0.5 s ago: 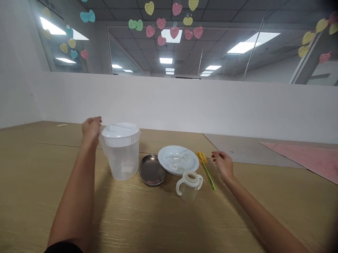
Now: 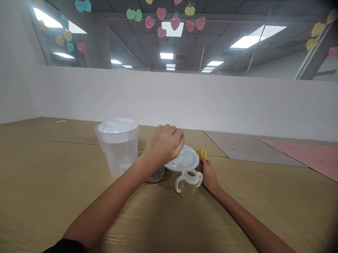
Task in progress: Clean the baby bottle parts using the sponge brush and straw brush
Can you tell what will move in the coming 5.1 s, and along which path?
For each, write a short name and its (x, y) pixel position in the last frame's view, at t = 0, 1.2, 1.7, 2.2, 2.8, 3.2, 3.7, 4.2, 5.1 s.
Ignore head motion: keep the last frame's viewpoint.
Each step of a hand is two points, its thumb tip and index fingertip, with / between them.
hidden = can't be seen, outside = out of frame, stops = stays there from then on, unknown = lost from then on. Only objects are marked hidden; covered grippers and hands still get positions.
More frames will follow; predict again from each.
yellow sponge brush with green handle: (203, 159) hidden (201, 151) stops
left hand: (181, 137)/(178, 138) (176, 163)/(179, 162) (177, 162)/(178, 162) (178, 161)/(174, 165) (178, 162)/(173, 166) (178, 163)/(181, 158) (177, 162)/(178, 163) (177, 162)/(176, 163) (176, 155)/(174, 156)

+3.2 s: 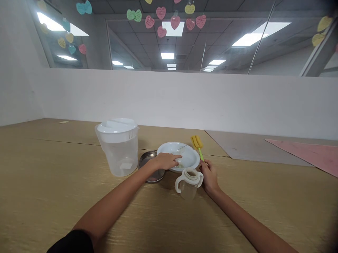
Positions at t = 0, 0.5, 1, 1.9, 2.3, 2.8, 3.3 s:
clear straw with white weight: hidden hidden hidden (180, 158) (178, 145) (178, 141) (181, 138)
left hand: (178, 163)/(182, 158) (178, 162)/(179, 163) (178, 162)/(177, 162) (176, 155)/(174, 156) (173, 148)/(177, 146) (175, 137)/(176, 142) (179, 135)/(180, 142)

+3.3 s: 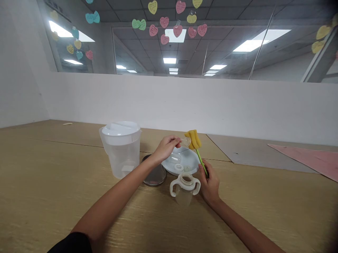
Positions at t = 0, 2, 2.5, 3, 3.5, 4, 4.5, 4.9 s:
clear straw with white weight: (183, 142) hidden (150, 176) hidden hidden hidden hidden hidden
right hand: (200, 167)/(199, 161) (199, 167)/(196, 171) stops

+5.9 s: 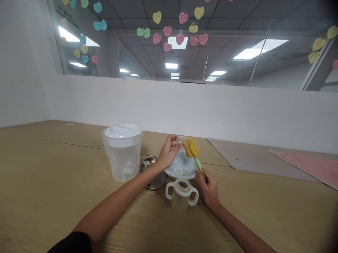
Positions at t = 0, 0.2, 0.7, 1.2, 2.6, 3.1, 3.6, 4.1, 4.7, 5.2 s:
yellow sponge brush with green handle: (195, 157) (192, 159) (191, 162) (187, 166) (196, 158) stops
clear dome bottle cap: (181, 141) (182, 141) (183, 149) (179, 153) (154, 161) (153, 163) (155, 166) (155, 167) (157, 165) (157, 165)
left hand: (180, 143)/(178, 138) (180, 142)/(180, 137) (186, 155)/(188, 148) (186, 153)/(181, 151) (149, 164)/(155, 160) (148, 169)/(153, 163) (155, 171)/(158, 163) (157, 173)/(158, 163) (178, 165)/(181, 162) unknown

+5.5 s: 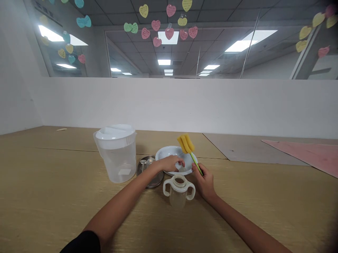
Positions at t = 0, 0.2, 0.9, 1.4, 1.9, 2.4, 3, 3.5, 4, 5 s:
clear silicone nipple: (182, 167) (180, 165) (173, 146) (174, 138) (155, 164) (153, 171) (154, 174) stops
white bottle collar ring: (174, 167) (174, 167) (174, 167) (174, 167) (174, 167) (174, 167) (174, 167) (175, 163) (179, 154) (158, 164)
left hand: (177, 171)/(184, 168) (180, 171)/(182, 168) (177, 148)/(175, 146) (174, 137)/(170, 138) (156, 163)/(156, 160) (153, 170)/(153, 167) (172, 159)/(171, 160) (174, 163)/(174, 163) (177, 157)/(176, 157) (157, 165)/(154, 163)

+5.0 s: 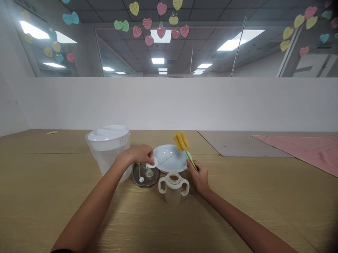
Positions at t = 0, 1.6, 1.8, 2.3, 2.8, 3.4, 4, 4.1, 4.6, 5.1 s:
yellow sponge brush with green handle: (186, 151) (187, 150) (187, 150) (191, 148) (179, 156) (178, 156) (168, 149) (168, 149) (186, 150) (199, 147)
clear baby bottle with white handles: (173, 188) (173, 188) (173, 188) (181, 180) (157, 139) (156, 141) (169, 150) (168, 149) (149, 132) (157, 137)
white bottle collar ring: (152, 162) (149, 173) stops
left hand: (152, 163)/(150, 162) (159, 162)/(155, 162) (186, 174)/(181, 169) (183, 190)/(184, 167) (167, 147)/(169, 134) (166, 145)/(172, 142) (177, 155)/(179, 155) (177, 153)/(180, 152) (157, 139)/(165, 133) (166, 144)/(171, 143)
right hand: (188, 161)/(191, 170) (188, 161)/(190, 169) (188, 161)/(189, 169) (192, 161)/(190, 167) (188, 168)/(184, 165) (188, 166)/(185, 163) (185, 167)/(183, 164) (185, 166)/(183, 164) (192, 162)/(189, 161) (201, 157)/(197, 160)

